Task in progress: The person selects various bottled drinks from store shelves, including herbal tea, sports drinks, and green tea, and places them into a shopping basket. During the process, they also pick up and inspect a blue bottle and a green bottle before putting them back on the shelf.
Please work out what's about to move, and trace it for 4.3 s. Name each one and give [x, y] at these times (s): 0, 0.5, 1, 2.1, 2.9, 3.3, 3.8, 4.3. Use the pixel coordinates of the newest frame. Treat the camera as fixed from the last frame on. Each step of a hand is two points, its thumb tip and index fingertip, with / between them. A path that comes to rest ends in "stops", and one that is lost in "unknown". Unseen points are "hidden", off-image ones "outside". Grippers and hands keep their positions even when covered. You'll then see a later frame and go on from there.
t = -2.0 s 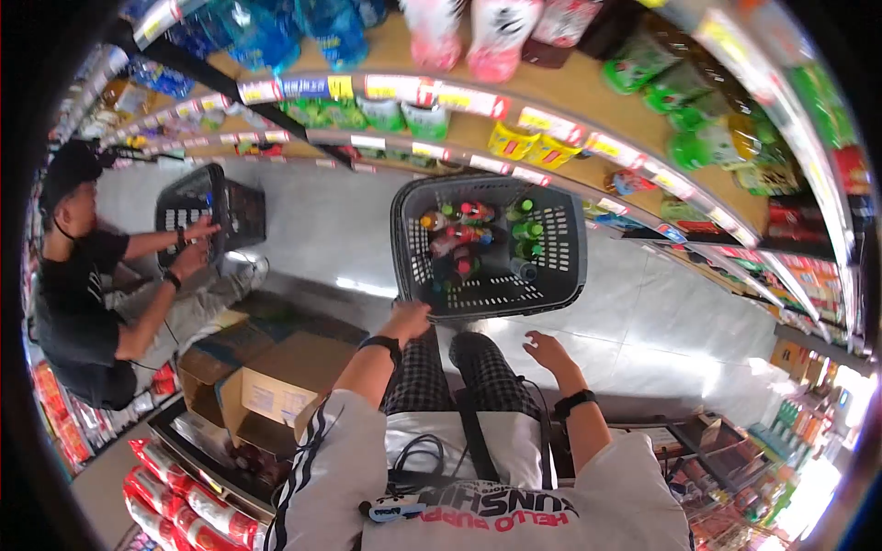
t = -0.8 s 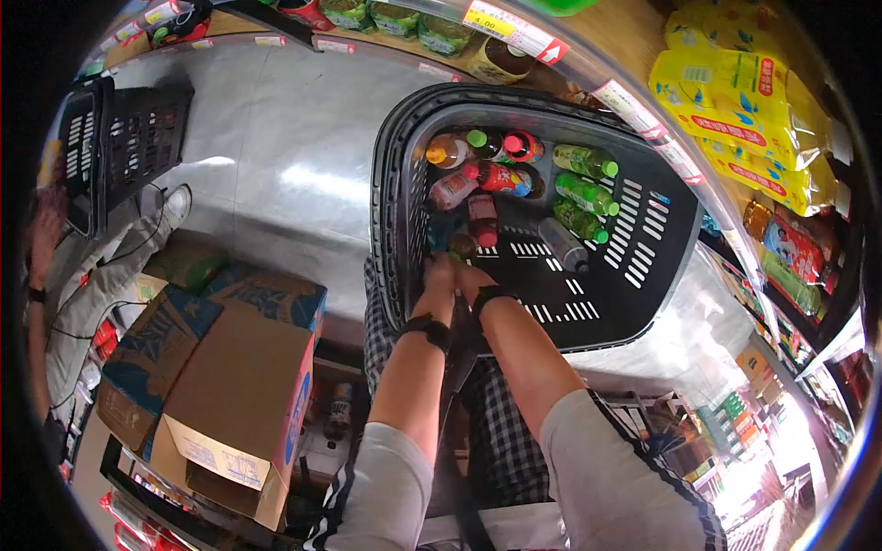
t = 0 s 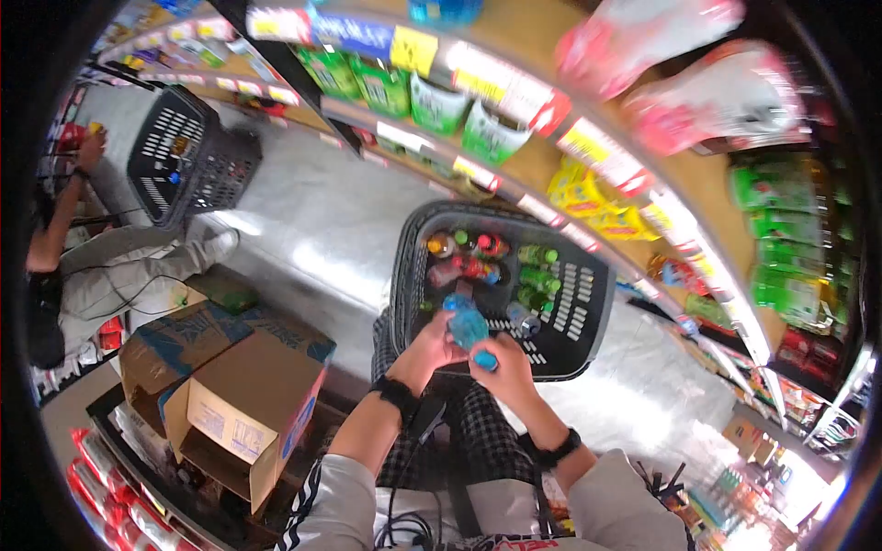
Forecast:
blue sports drink bottle: [467, 328] [609, 548] hidden outside outside outside outside outside
left hand: [454, 309]/[471, 317] outside unknown

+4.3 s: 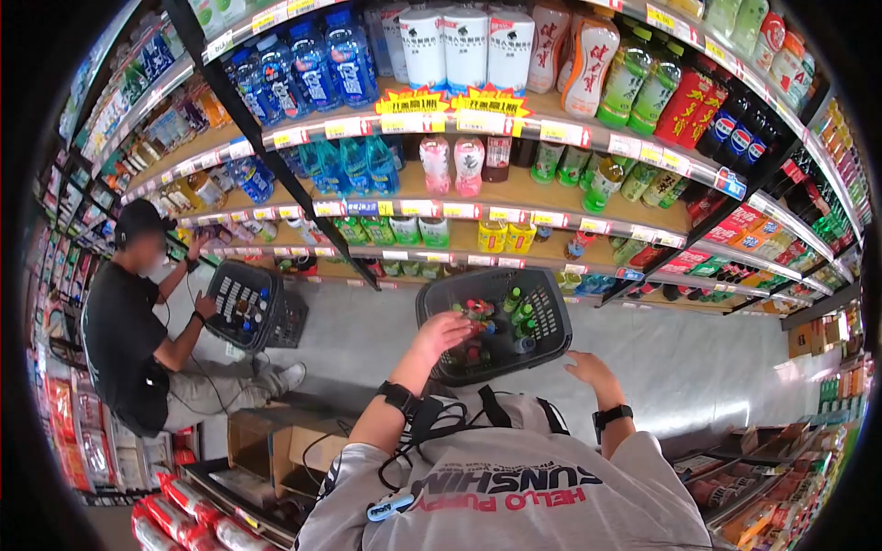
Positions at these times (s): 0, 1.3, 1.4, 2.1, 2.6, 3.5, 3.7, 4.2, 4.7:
orange drink bottle with white label: hidden [441, 312] [441, 312] [451, 325] [482, 348] [596, 339] [593, 339] [587, 329] [607, 226]
left hand: [452, 317]/[460, 313] [459, 347]/[454, 346] [454, 336]/[452, 338] [443, 323]/[449, 329] [474, 338]/[479, 340] [541, 379]/[546, 376] [533, 376]/[526, 374] [533, 364]/[521, 353] [537, 280]/[529, 227]
right hand: [565, 367]/[566, 353] [468, 323]/[468, 325] [457, 313]/[457, 316] [456, 333]/[459, 331] [481, 348]/[479, 337] [632, 355]/[648, 292] [635, 352]/[641, 307] [636, 338]/[638, 314] [636, 256]/[681, 203]

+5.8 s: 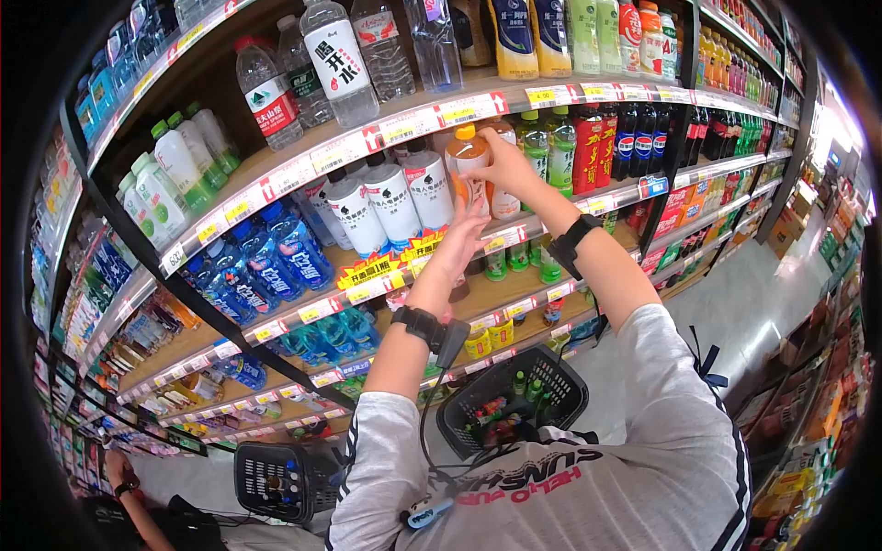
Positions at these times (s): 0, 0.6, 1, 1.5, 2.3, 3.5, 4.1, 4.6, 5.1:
dark red tea bottle with white label: [503, 439] [503, 439] [503, 439] [503, 439] [503, 439] [503, 435] [564, 385] [658, 320] [627, 366]
left hand: [483, 218]/[462, 197] [496, 240]/[476, 214] [473, 363]/[470, 341] [521, 458]/[512, 448] [499, 467]/[500, 467] [498, 444]/[500, 447] [524, 411]/[531, 400] [639, 370]/[633, 360] [603, 396]/[596, 391]
right hand: [465, 175]/[480, 137] [454, 166]/[477, 135] [507, 278]/[498, 249] [596, 443]/[589, 430] [534, 455]/[534, 452] [507, 441]/[504, 436] [598, 373]/[587, 348] [679, 259]/[661, 250] [652, 351]/[640, 330]

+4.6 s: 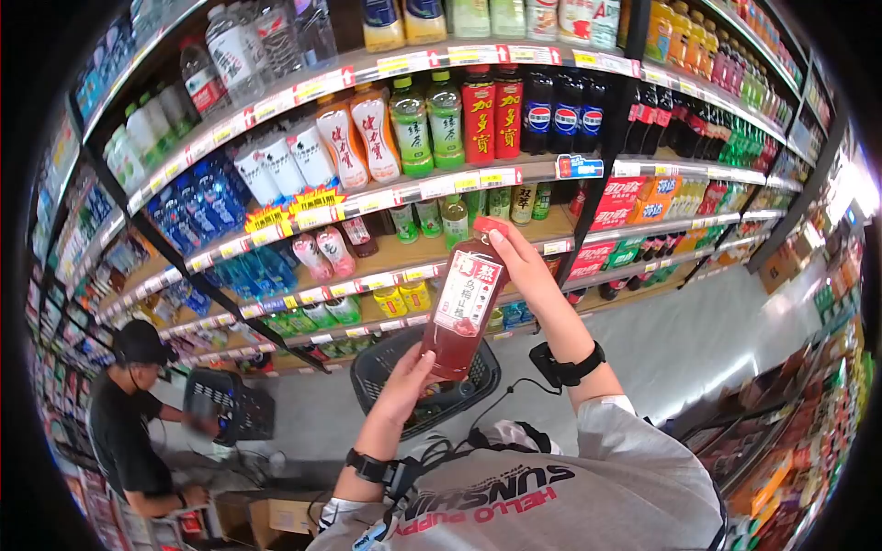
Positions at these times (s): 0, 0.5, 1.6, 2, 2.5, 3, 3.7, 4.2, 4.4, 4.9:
dark red tea bottle with white label: [464, 302] [451, 347] [352, 240] [356, 242] stops
iced tea bottle with red and blue label: [427, 389] [427, 389] [427, 389] [427, 389] [427, 389] [427, 389] [422, 391] [417, 395] [427, 389] [487, 372]
left hand: [429, 351]/[443, 341] [413, 369]/[421, 365] [339, 255]/[347, 249] [342, 254]/[346, 248] [379, 384]/[384, 387] [414, 411]/[416, 410] [407, 402]/[410, 401] [403, 391]/[410, 385] [409, 385]/[420, 383] [458, 385]/[470, 397]
right hand: [493, 234]/[482, 223] [474, 338]/[483, 314] [357, 253]/[360, 228] [352, 245]/[358, 229] [367, 265]/[370, 249] [428, 402]/[430, 401] [418, 395]/[411, 385] [406, 393]/[396, 378] [418, 390]/[406, 367] [497, 365]/[488, 340]

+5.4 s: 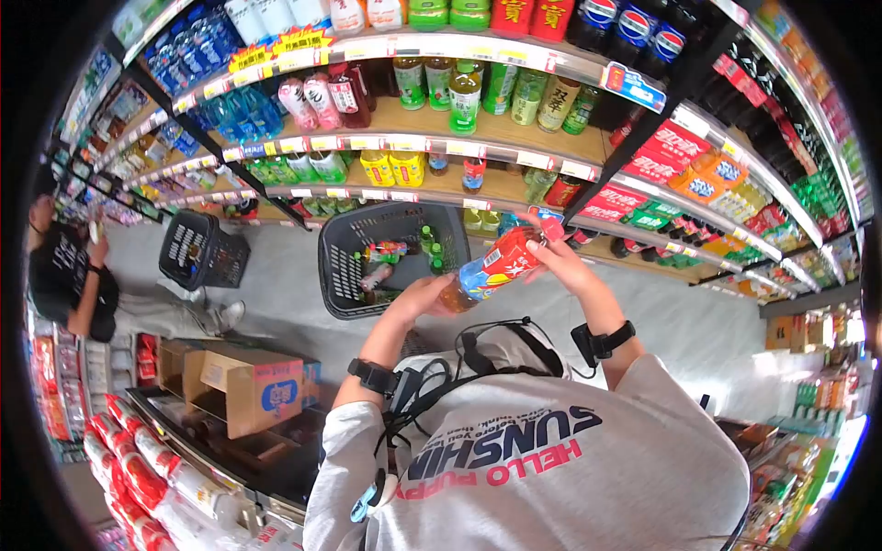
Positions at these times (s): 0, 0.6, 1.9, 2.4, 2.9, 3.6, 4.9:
iced tea bottle with red and blue label: [499, 264] [450, 191] [428, 166] stops
iced tea bottle with red and blue label: [387, 251] [387, 251] [387, 251] [386, 247] [396, 247] [489, 213] hidden
left hand: [451, 274]/[457, 294] [421, 296]/[425, 294] [358, 278]/[363, 280] [360, 268]/[364, 268] [368, 264]/[375, 268] [457, 207]/[463, 209] [459, 173]/[443, 165]
right hand: [531, 243]/[520, 222] [448, 194]/[459, 180] [382, 240]/[384, 242] [368, 252]/[373, 246] [395, 247]/[395, 247] [484, 224]/[502, 197] [472, 153]/[478, 141]

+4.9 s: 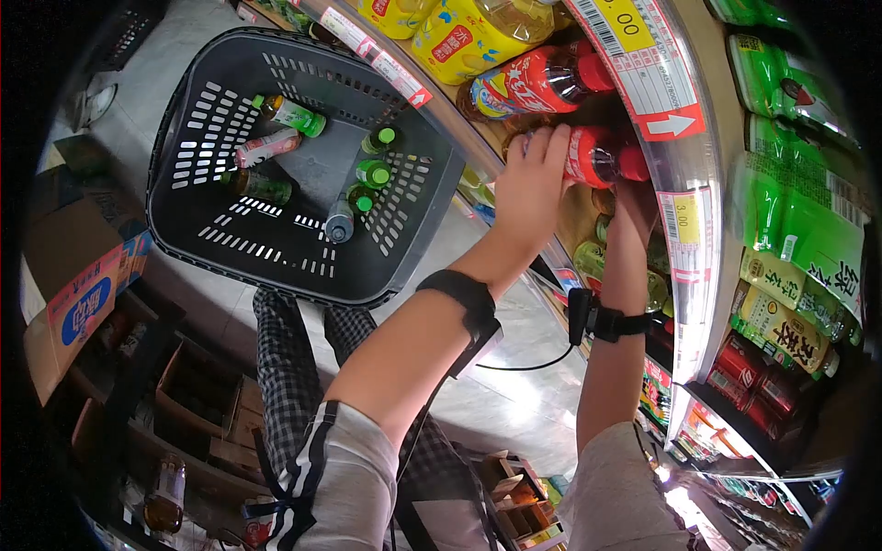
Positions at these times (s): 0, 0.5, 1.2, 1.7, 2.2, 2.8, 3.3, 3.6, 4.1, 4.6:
iced tea bottle with red and blue label: [579, 154] [566, 138] [559, 142] [559, 142] [559, 142] [559, 142] [559, 142] [559, 142] [559, 142] hidden
green tea bottle with green cap: [259, 186] [259, 186] [259, 186] [259, 186] [261, 189] [260, 189] [265, 284] [300, 394] outside hidden
left hand: [568, 175]/[563, 127] [563, 166]/[545, 126] [325, 215]/[327, 212] [223, 183]/[228, 186] [206, 177]/[218, 178] [228, 180]/[234, 178] [249, 237]/[268, 237] [271, 342]/[298, 355] outside unknown
right hand: [614, 154]/[640, 143] [622, 130]/[638, 117] [407, 246]/[398, 234] [263, 189]/[263, 189] [221, 184]/[232, 174] [242, 199]/[254, 192] [223, 366]/[217, 340] [285, 535]/[281, 524] unknown

